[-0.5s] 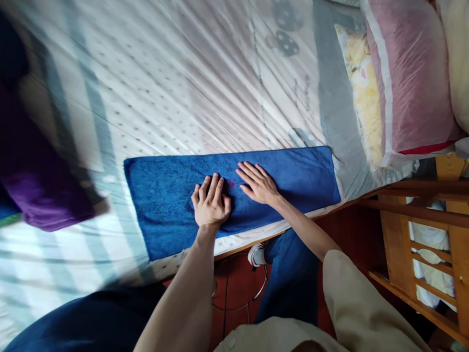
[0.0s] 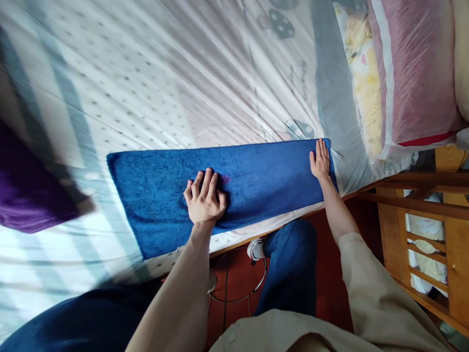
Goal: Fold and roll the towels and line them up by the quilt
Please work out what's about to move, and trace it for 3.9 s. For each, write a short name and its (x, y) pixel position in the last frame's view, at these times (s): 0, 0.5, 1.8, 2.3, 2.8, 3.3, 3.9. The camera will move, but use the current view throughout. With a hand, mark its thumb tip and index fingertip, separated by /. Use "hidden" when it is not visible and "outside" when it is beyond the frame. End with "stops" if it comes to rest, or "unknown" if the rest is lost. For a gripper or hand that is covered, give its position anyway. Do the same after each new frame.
blue towel with pink mark: (238, 186) (238, 186) (238, 186) (238, 186) (238, 186) (259, 183) (262, 186)
left hand: (223, 191)/(218, 171) (223, 191)/(218, 171) (189, 258)/(176, 240) (230, 239)/(239, 228) (257, 162)/(259, 152) (258, 148)/(259, 146) (257, 143)/(258, 140)
right hand: (312, 152)/(316, 140) (319, 177)/(322, 165) (268, 224)/(268, 222) (266, 213)/(265, 212) (268, 211)/(266, 212) (266, 214)/(263, 214) (268, 218)/(265, 219)

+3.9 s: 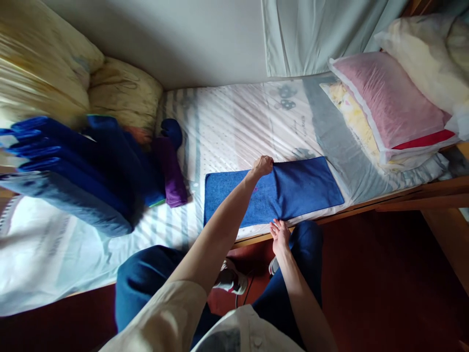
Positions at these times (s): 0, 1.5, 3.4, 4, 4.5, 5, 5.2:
blue towel with pink mark: (274, 193) (176, 307) (239, 189) (239, 201) stops
left hand: (269, 163)/(272, 163) (33, 297)/(72, 241) (212, 222)/(211, 221) (216, 215)/(213, 218) (210, 182)/(211, 184) (209, 172)/(209, 173) (209, 168)/(209, 169)
right hand: (279, 218)/(277, 220) (298, 267)/(308, 235) (271, 218)/(274, 216) (264, 213)/(273, 210) (261, 180)/(266, 178) (261, 165)/(263, 166) (264, 163)/(266, 165)

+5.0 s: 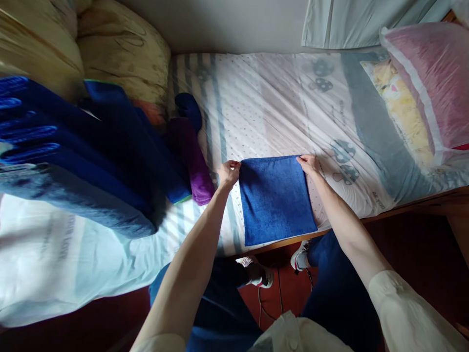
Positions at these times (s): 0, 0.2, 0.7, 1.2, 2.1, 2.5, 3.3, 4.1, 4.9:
left hand: (239, 164)/(239, 164) (239, 159)/(239, 159) (245, 163)/(245, 160) (262, 169)/(261, 157) (270, 212)/(263, 196) (257, 233)/(250, 218) (248, 237)/(250, 225) (248, 228)/(250, 223) (245, 224)/(245, 226)
right hand: (296, 157)/(296, 159) (299, 155)/(299, 157) (297, 159)/(297, 158) (274, 169)/(272, 158) (294, 202)/(296, 187) (306, 224)/(304, 209) (315, 224)/(309, 211) (313, 217)/(308, 213) (307, 215)/(306, 212)

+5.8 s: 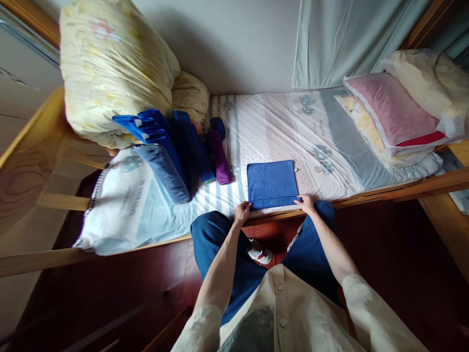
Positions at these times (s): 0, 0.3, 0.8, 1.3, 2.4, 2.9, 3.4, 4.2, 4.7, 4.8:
left hand: (251, 202)/(250, 205) (249, 203)/(250, 205) (248, 203)/(249, 207) (248, 202)/(248, 206) (253, 210)/(259, 200) (250, 212)/(257, 206) (250, 204)/(251, 202) (249, 206)/(249, 205) (254, 206)/(254, 198) (257, 210)/(259, 200)

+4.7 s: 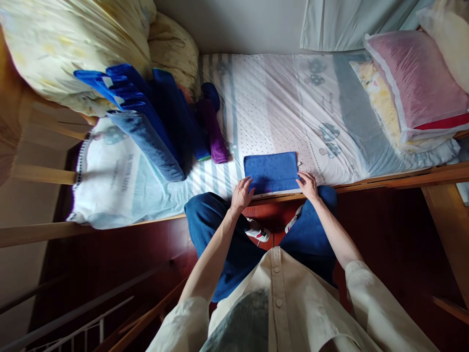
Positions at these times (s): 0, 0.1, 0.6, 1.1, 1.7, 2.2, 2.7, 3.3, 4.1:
left hand: (253, 188)/(253, 179) (256, 191)/(258, 182) (252, 194)/(258, 183) (247, 192)/(254, 183) (246, 184)/(245, 182) (244, 185)/(245, 184) (244, 186)/(244, 182) (253, 192)/(256, 181) (250, 193)/(257, 186)
right hand: (297, 178)/(295, 173) (294, 181)/(291, 175) (296, 188)/(287, 180) (299, 184)/(290, 177) (295, 179)/(295, 177) (295, 179)/(296, 179) (297, 178)/(297, 173) (293, 186)/(286, 178) (298, 185)/(291, 181)

